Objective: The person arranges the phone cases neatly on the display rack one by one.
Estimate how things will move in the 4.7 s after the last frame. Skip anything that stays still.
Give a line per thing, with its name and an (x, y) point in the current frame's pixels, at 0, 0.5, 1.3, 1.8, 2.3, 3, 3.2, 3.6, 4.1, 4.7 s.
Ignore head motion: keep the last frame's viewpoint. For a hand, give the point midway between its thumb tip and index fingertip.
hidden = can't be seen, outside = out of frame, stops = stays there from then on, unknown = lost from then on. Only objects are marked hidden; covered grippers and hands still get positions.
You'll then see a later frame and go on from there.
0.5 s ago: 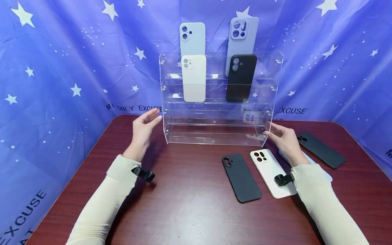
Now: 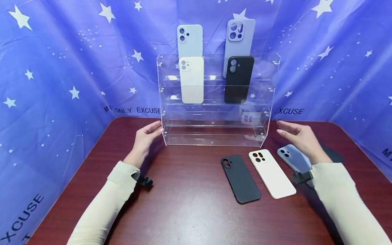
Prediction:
black phone case with square camera cutout: (331, 154) (331, 154) (317, 149) (316, 149) (316, 148) (320, 150) (322, 144) (310, 132) (267, 111) (218, 93)
right hand: (282, 126) (303, 135) (315, 140) (316, 144) (315, 139) (321, 137) (324, 133) (319, 124) (283, 104) (233, 88)

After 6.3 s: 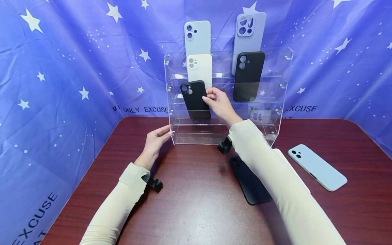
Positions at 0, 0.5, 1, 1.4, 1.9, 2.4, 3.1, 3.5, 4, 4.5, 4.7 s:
right hand: (206, 96) (208, 97) (212, 100) (212, 101) (222, 102) (264, 127) (305, 150) (309, 153) (308, 154) (306, 152) (305, 149)

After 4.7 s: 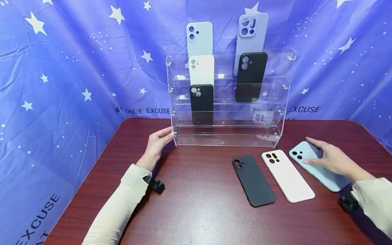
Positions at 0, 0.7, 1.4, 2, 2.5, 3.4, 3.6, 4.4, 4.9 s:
light blue phone case: (319, 167) (322, 164) (297, 116) (274, 88) (261, 85) (252, 101) stops
right hand: (309, 150) (315, 143) (310, 97) (292, 68) (278, 69) (268, 88) (267, 90) (266, 94) (280, 102)

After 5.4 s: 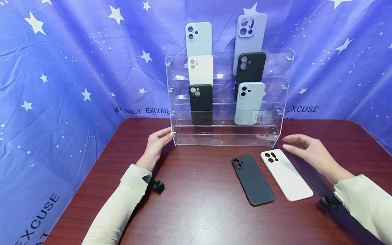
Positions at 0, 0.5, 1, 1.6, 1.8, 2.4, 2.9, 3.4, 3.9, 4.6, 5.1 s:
cream white phone case: (287, 175) (287, 175) (286, 175) (283, 174) (282, 174) (276, 163) (245, 126) (214, 109) (205, 116) (201, 125) (200, 126)
right hand: (289, 142) (281, 155) (277, 159) (275, 157) (277, 154) (277, 140) (257, 108) (227, 95) (217, 104) (213, 114) (212, 116)

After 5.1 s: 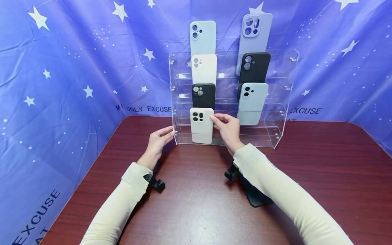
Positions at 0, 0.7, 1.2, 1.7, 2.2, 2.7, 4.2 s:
black phone case with oval camera cutout: (254, 193) (254, 193) (254, 193) (256, 181) (255, 180) (255, 181) (263, 139)
right hand: (214, 116) (229, 125) (251, 153) (250, 159) (247, 164) (247, 161) (269, 115)

